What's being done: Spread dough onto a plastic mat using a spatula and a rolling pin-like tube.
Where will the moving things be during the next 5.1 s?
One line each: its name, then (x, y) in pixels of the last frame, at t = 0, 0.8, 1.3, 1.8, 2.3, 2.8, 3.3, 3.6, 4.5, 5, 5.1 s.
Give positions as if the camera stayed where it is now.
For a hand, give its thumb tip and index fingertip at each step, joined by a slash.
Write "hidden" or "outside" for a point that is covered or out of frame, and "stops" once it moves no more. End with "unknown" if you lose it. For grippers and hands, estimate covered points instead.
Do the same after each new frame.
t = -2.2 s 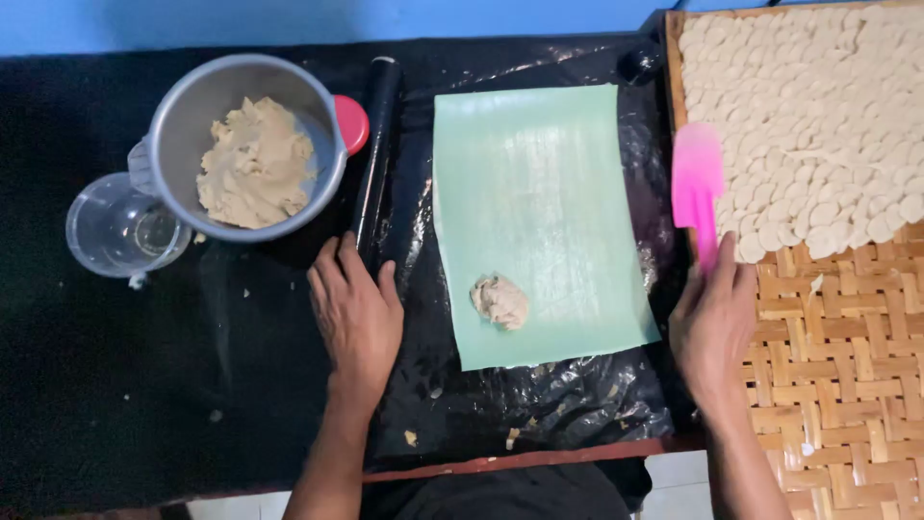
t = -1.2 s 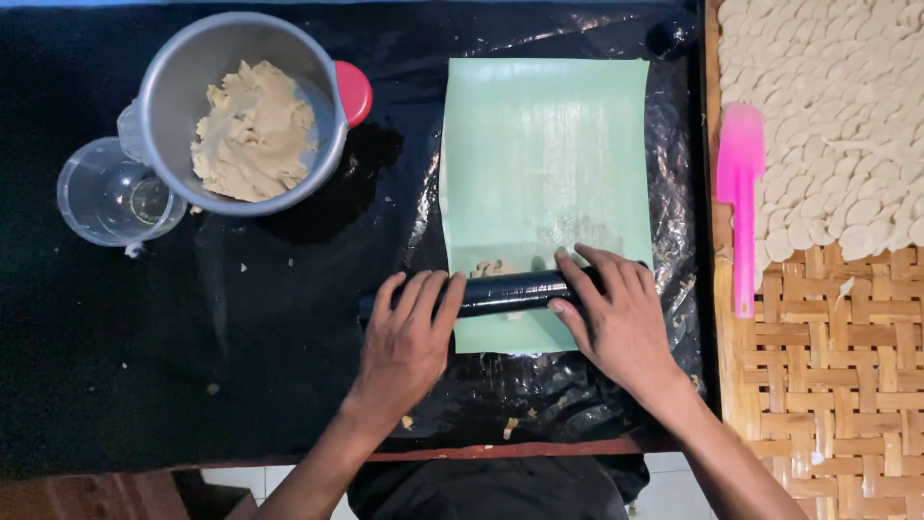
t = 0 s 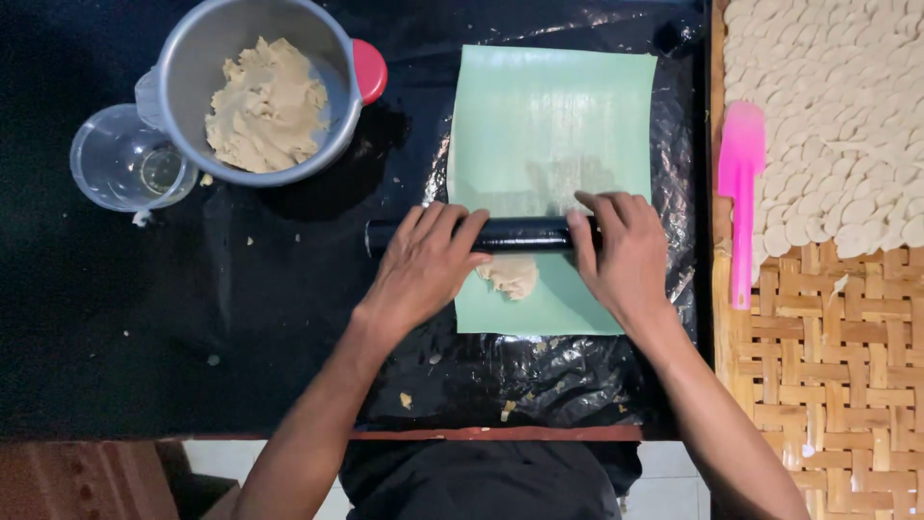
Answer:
black rolling tube: (505, 235) (508, 271) (504, 320) (502, 285) (501, 248) (496, 303) (502, 246) (499, 207) (505, 235) (503, 274) (503, 263)
light green plastic mat: (552, 191) (552, 191) (552, 191) (552, 191) (552, 191) (552, 191) (552, 191) (548, 180) (553, 230) stops
larger piece of beige dough: (507, 270) (505, 261) (500, 279) (501, 286) (499, 270) (491, 266) (499, 273) (495, 249) (502, 287) (502, 300) (503, 297)
left hand: (485, 262)/(482, 214) (496, 261)/(468, 200) (452, 340)/(471, 304) (487, 287)/(459, 229) (482, 191)/(438, 128) (463, 322)/(464, 276) (484, 242)/(456, 185) (482, 160)/(439, 102) (478, 268)/(469, 213) (476, 295)/(470, 249) (483, 278)/(465, 223)
right hand: (579, 209)/(581, 201) (571, 244)/(593, 192) (571, 343)/(575, 304) (552, 283)/(566, 229) (555, 167)/(582, 120) (549, 328)/(571, 275) (541, 236)/(563, 180) (536, 147)/(555, 93) (548, 143)/(559, 100) (548, 288)/(566, 239) (551, 263)/(566, 209)

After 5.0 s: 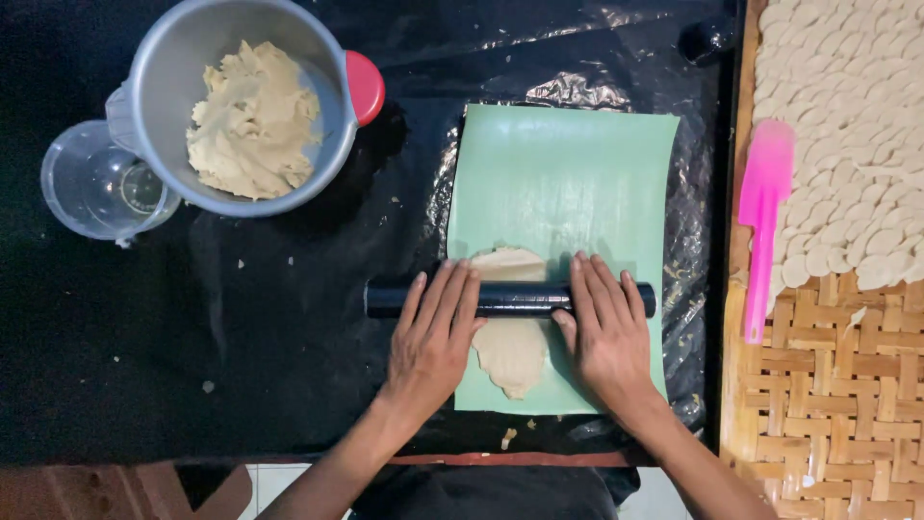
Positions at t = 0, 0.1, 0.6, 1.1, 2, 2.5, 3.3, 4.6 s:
black rolling tube: (510, 299) (510, 288) (506, 222) (505, 228) (503, 225) (502, 184) (501, 210) (510, 331)
light green plastic mat: (559, 260) (559, 260) (559, 260) (565, 259) (563, 268) (567, 260) (543, 181) (543, 181)
larger piece of beige dough: (508, 324) (510, 321) (502, 287) (507, 304) (505, 304) (509, 286) (499, 243) (494, 217)
left hand: (481, 321)/(476, 276) (489, 304)/(470, 247) (493, 151)/(451, 82) (485, 258)/(476, 205) (492, 202)/(458, 141) (493, 199)/(470, 157) (497, 184)/(459, 124) (481, 357)/(480, 307)
right hand: (558, 312)/(578, 262) (561, 287)/(579, 231) (561, 118)/(589, 59) (544, 116)/(545, 95) (551, 190)/(561, 134) (534, 125)/(547, 110) (549, 158)/(588, 97) (564, 346)/(576, 294)

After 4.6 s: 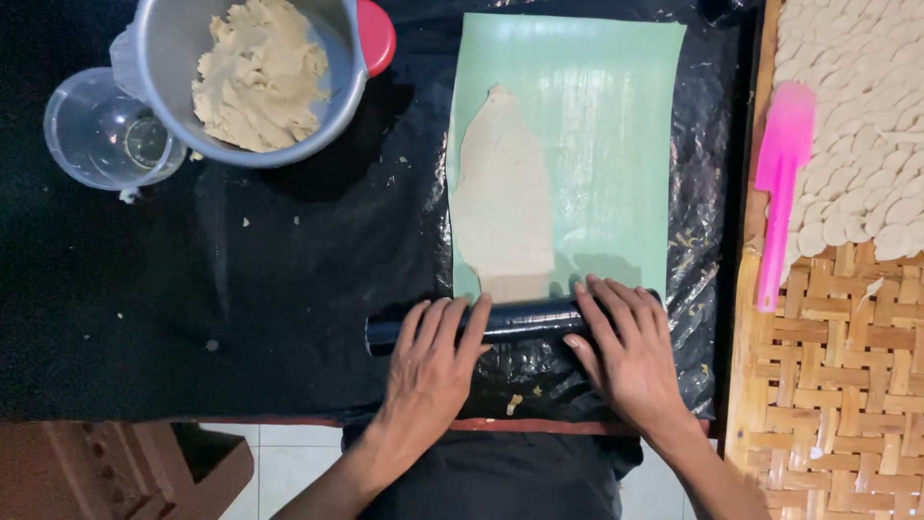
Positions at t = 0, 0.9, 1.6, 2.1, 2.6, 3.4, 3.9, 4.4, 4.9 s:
black rolling tube: (514, 321) (498, 315) (497, 231) (496, 235) (499, 301) (502, 165) (501, 275) (498, 254) (374, 184)
pink spatula: (781, 189) (781, 189) (781, 189) (781, 189) (781, 189) (781, 189) (781, 189) (807, 217) (849, 231)
larger piece of beige dough: (501, 202) (495, 201) (505, 192) (509, 195) (503, 216) (505, 191) (500, 205) (504, 224) (504, 224)
left hand: (484, 346)/(484, 296) (475, 345)/(458, 296) (497, 177)/(457, 109) (488, 166)/(446, 104) (480, 328)/(456, 269) (486, 75)/(438, 6) (478, 294)/(455, 232) (458, 326)/(442, 278) (373, 256)/(331, 235)
right hand: (569, 337)/(583, 285) (543, 327)/(574, 260) (558, 149)/(580, 93) (580, 133)/(607, 87) (550, 312)/(592, 252) (572, 82)/(621, 26) (558, 304)/(604, 247) (735, 285)/(789, 281) (794, 304)/(792, 314)

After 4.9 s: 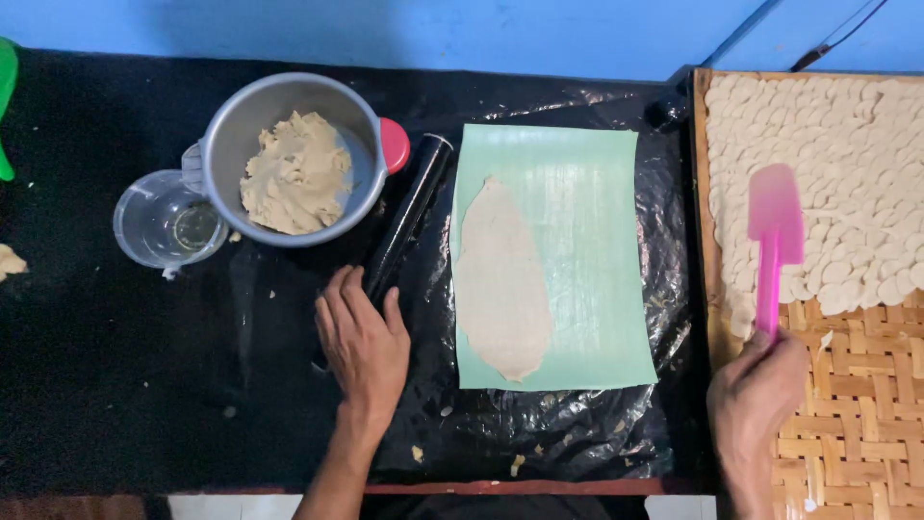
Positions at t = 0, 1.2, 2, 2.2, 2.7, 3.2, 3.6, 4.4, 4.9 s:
pink spatula: (772, 260) (215, 175) (269, 198) (272, 209) (302, 245) (478, 300) (493, 344) (504, 347) (405, 260)
gray bowl with red handle: (293, 159) (306, 159) (281, 173) (280, 172) (305, 179) stops
smaller piece of beige dough: hidden hidden hidden hidden (371, 177) (529, 262) (551, 297) (553, 299) (539, 313)
left hand: (391, 292)/(358, 272) (253, 154)/(251, 156) (302, 171)/(301, 181) (313, 169)/(300, 185) (321, 215)/(319, 229) (469, 316)/(472, 300) (480, 380)/(506, 317) (513, 376)/(523, 316) (408, 285)/(407, 242)
right hand: (754, 333)/(755, 344) (369, 158)/(401, 123) (351, 201)/(383, 146) (349, 199)/(380, 145) (428, 278)/(435, 224) (611, 364)/(600, 338) (577, 351)/(565, 327) (578, 356)/(566, 327) (581, 358)/(563, 329)

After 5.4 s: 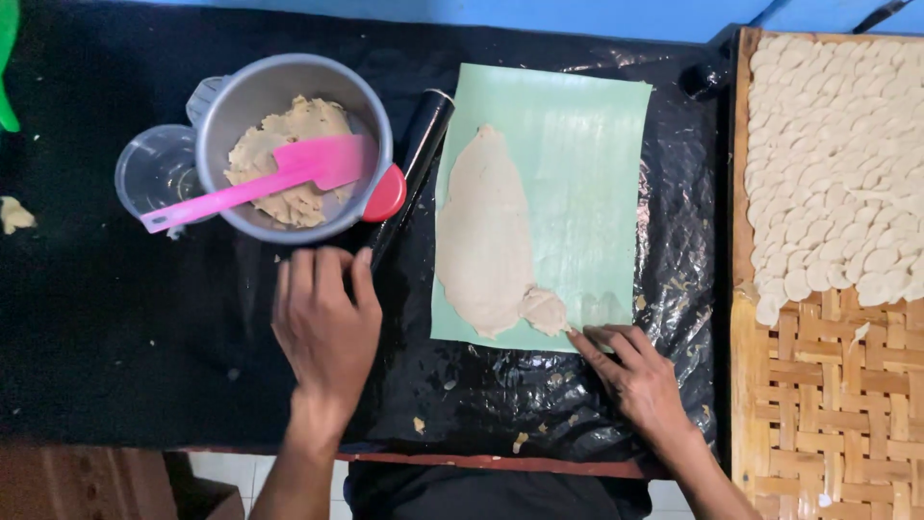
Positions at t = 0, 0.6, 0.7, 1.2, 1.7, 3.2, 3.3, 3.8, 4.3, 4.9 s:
black rolling tube: (385, 227) (515, 271) (518, 311) (533, 330) (536, 274) (523, 342) (523, 348) (526, 329) (534, 258) (541, 244)
left hand: (368, 256)/(348, 269) (457, 323)/(451, 272) (457, 339)/(483, 292) (519, 346)/(499, 283) (528, 211)/(502, 162) (476, 363)/(496, 316) (473, 366)/(498, 328) (516, 347)/(496, 284) (535, 194)/(498, 136) (521, 273)/(516, 226)
right hand: (604, 366)/(571, 327) (591, 366)/(594, 339) (615, 350)/(622, 328) (594, 337)/(597, 289) (626, 203)/(648, 168) (569, 373)/(591, 327) (579, 385)/(585, 340) (574, 352)/(596, 299) (606, 185)/(627, 141) (616, 225)/(619, 213)

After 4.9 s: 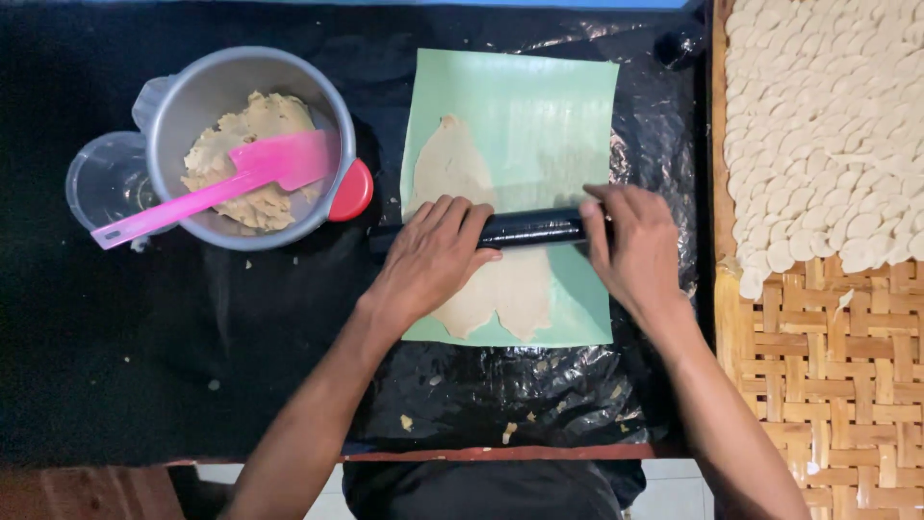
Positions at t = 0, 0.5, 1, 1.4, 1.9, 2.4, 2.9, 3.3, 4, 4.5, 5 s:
black rolling tube: (513, 230) (502, 266) (494, 197) (489, 189) (491, 201) (495, 262) (503, 224) (479, 192) (478, 213) stops
pink spatula: (228, 188) (228, 188) (228, 188) (228, 188) (228, 188) (228, 188) (228, 188) (228, 188) (171, 186) (188, 179) (250, 219)
gray bowl with red handle: (251, 147) (251, 147) (251, 147) (251, 147) (251, 147) (251, 147) (251, 147) (251, 147) (247, 171) (231, 188) (230, 181)
smaller piece of beige dough: (524, 286) (519, 290) (524, 277) (527, 278) (521, 275) (516, 280) (521, 278) (503, 279) stops
left hand: (495, 260)/(487, 212) (498, 285)/(473, 225) (486, 116)/(432, 64) (490, 214)/(485, 167) (492, 230)/(475, 167) (482, 318)/(477, 272) (505, 219)/(468, 152) (443, 193)/(419, 144) (186, 165)/(177, 179) (211, 158)/(217, 162) (271, 188)/(268, 203)
right hand: (588, 204)/(591, 191) (558, 267)/(567, 214) (571, 101)/(589, 62) (603, 55)/(606, 46) (551, 173)/(567, 125) (559, 298)/(572, 251) (546, 206)/(561, 152) (543, 137)/(563, 89) (344, 168)/(356, 131) (323, 218)/(351, 132) (314, 216)/(353, 129)

